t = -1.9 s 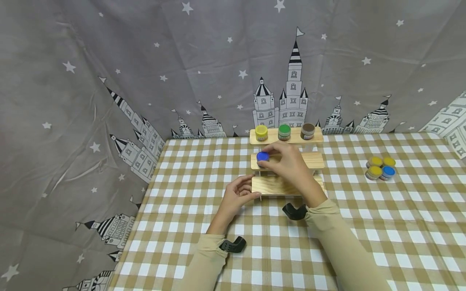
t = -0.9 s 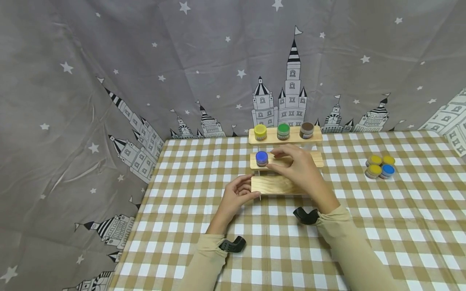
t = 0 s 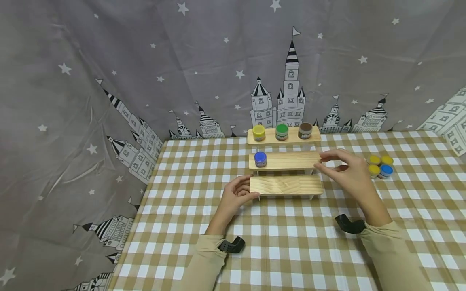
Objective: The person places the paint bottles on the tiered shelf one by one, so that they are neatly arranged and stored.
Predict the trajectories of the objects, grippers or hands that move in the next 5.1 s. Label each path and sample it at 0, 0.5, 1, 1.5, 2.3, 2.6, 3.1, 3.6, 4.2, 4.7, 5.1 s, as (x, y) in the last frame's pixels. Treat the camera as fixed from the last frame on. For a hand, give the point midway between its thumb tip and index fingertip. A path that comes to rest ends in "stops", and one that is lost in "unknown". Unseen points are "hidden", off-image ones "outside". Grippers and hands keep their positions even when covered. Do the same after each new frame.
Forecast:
paint bottle with yellow lid: (373, 171) (373, 171) (373, 171) (373, 171) (368, 174) (368, 174) (367, 173) (364, 170) (350, 165) (329, 164) (309, 160)
right hand: (309, 160) (333, 166) (359, 168) (360, 169) (354, 171) (354, 170) (353, 170) (353, 168) (339, 162) (319, 162) (298, 158)

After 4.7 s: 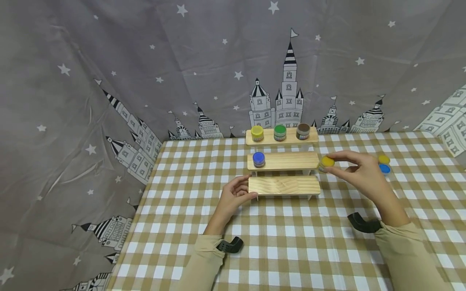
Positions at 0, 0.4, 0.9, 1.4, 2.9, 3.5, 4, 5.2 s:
paint bottle with yellow lid: (327, 164) (307, 161) (287, 160) (282, 159) stops
right hand: (316, 162) (296, 158) (277, 157) (272, 157) (300, 155) (339, 160) (365, 164) (373, 166)

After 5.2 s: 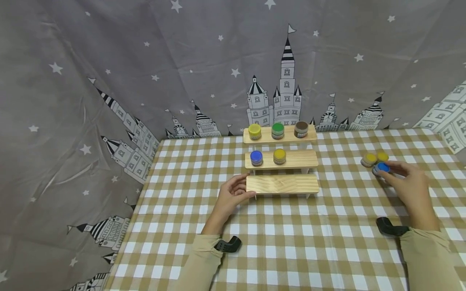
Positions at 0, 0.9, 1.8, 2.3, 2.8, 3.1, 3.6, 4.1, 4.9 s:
paint bottle with light blue lid: (382, 169) (381, 169) (374, 164) (360, 164) (343, 159) (334, 156) (312, 157) (302, 156) (301, 155)
right hand: (372, 164) (369, 166) (365, 161) (352, 160) (334, 156) (325, 153) (303, 153) (292, 154) (294, 152)

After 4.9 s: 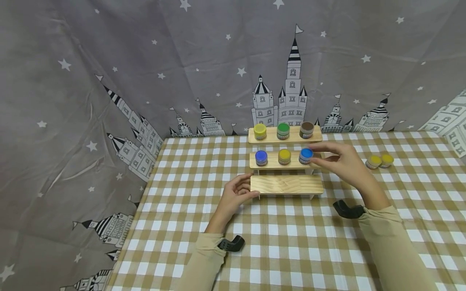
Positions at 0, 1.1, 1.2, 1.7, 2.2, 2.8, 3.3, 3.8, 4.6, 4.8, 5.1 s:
paint bottle with yellow lid: (374, 162) (374, 162) (374, 162) (374, 162) (371, 165) (365, 167) (361, 168) (355, 166) (349, 163) (348, 163) (339, 166)
right hand: (299, 153) (344, 157) (349, 158) (359, 161) (359, 162) (352, 163) (348, 164) (345, 163) (340, 161) (338, 161) (329, 164)

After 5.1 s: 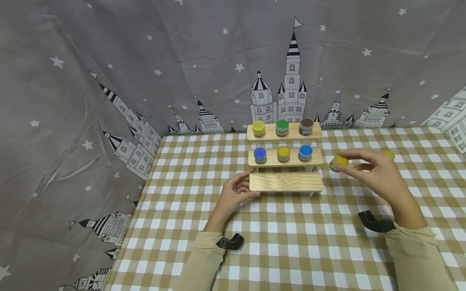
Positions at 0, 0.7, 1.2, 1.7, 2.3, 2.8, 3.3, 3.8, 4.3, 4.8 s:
paint bottle with yellow lid: (339, 163) (310, 172) (288, 176) (272, 178) (262, 181) stops
right hand: (329, 161) (300, 170) (275, 174) (260, 177) (250, 180) (250, 180) (259, 174) (290, 162) (329, 158) (365, 153)

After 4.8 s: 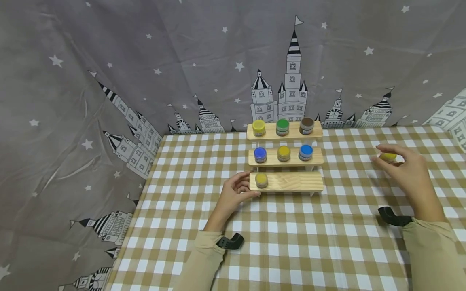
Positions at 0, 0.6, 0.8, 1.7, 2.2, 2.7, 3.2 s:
paint bottle with yellow lid: (387, 158) (383, 162) (383, 164) (378, 165) (355, 171) (330, 178) (312, 182)
right hand: (366, 152) (373, 155) (370, 158) (365, 161) (343, 166) (318, 175) (299, 179)

